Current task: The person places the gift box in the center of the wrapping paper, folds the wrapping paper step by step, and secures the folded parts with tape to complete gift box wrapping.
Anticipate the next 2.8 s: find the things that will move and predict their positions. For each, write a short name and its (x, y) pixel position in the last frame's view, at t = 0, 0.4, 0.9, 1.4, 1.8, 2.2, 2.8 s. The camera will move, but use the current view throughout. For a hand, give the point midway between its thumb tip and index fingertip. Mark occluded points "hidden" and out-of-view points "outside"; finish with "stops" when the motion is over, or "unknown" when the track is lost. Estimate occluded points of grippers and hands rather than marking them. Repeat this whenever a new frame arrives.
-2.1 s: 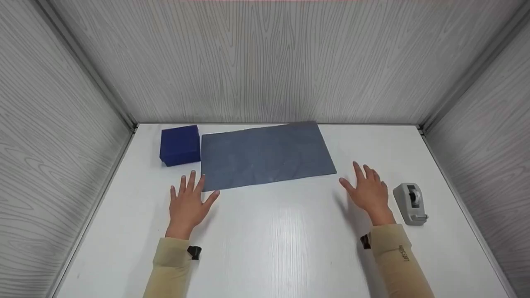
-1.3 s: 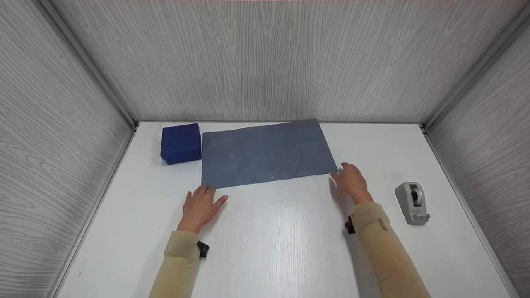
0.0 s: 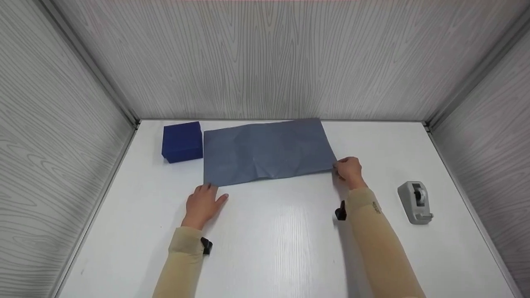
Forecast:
left hand: (218, 185) (214, 185) (201, 179) (202, 181) (198, 181) (194, 179) (197, 176)
right hand: (333, 160) (336, 164) (338, 168) (338, 168) (338, 168) (338, 168) (341, 171)

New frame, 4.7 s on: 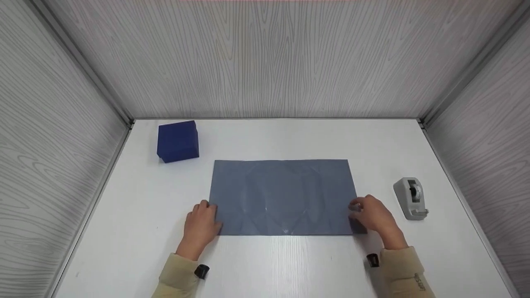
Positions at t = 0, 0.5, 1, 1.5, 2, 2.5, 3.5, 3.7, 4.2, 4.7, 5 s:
dark blue gift box: (178, 141) (178, 141) (178, 141) (178, 141) (178, 141) (178, 141) (178, 141) (178, 140) (179, 141) (179, 153) (179, 162)
left hand: (215, 211) (228, 211) (228, 212) (228, 212) (228, 212) (226, 213) (185, 161) (188, 154) (188, 150) (187, 159) (182, 166)
right hand: (346, 206) (334, 206) (335, 207) (332, 199) (332, 189) (332, 191) (319, 186) (304, 184) (278, 183) (267, 185) (260, 188)

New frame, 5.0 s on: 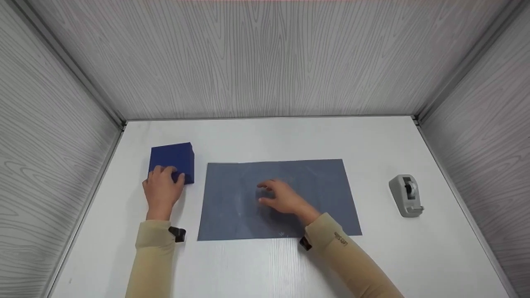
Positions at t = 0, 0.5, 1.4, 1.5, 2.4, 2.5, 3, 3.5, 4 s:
dark blue gift box: (171, 164) (172, 165) (173, 181) (173, 184) (175, 191) (177, 192) (180, 189) (202, 186) (226, 186)
left hand: (175, 168) (147, 162) (153, 181) (153, 184) (156, 189) (156, 189) (157, 188) (182, 183) (206, 183)
right hand: (255, 189) (250, 185) (224, 196) (221, 198) (196, 202) (195, 203) (199, 201) (221, 186) (241, 181)

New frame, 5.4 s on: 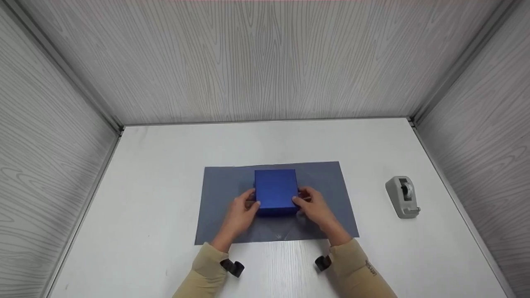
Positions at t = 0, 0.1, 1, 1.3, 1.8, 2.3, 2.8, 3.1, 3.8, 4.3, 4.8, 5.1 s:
left hand: (254, 191) (256, 191) (246, 207) (244, 208) (242, 201) (251, 187) (253, 186) (252, 184) (252, 185) (252, 186) (250, 190) (243, 205)
right hand: (291, 190) (293, 190) (307, 199) (306, 201) (304, 194) (295, 182) (293, 182) (292, 181) (292, 182) (292, 183) (300, 183) (323, 188)

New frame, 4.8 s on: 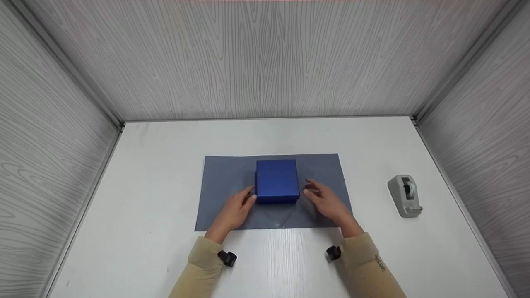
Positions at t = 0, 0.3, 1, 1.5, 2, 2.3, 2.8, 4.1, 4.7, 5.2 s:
blue-gray and mint wrapping paper: (274, 190) (274, 190) (274, 190) (274, 190) (274, 190) (274, 190) (274, 191) (272, 191) (265, 191) (262, 191)
left hand: (251, 187) (245, 202) (241, 208) (242, 208) (242, 208) (242, 209) (242, 208) (242, 209) (241, 208) (254, 185)
right hand: (302, 181) (325, 186) (343, 204) (343, 201) (343, 206) (343, 204) (343, 199) (327, 188) (303, 183) (287, 188)

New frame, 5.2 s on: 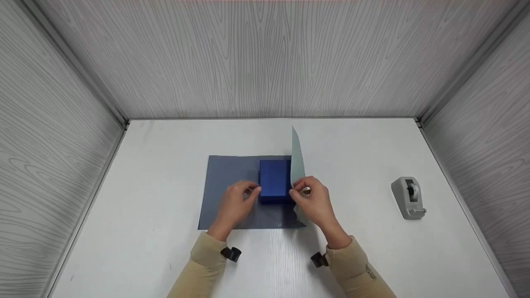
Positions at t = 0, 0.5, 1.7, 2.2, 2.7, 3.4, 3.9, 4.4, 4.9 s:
left hand: (257, 185) (274, 174) (263, 181) (262, 175) (262, 175) (263, 176) (262, 176) (262, 176) (246, 183)
right hand: (290, 188) (280, 192) (290, 176) stops

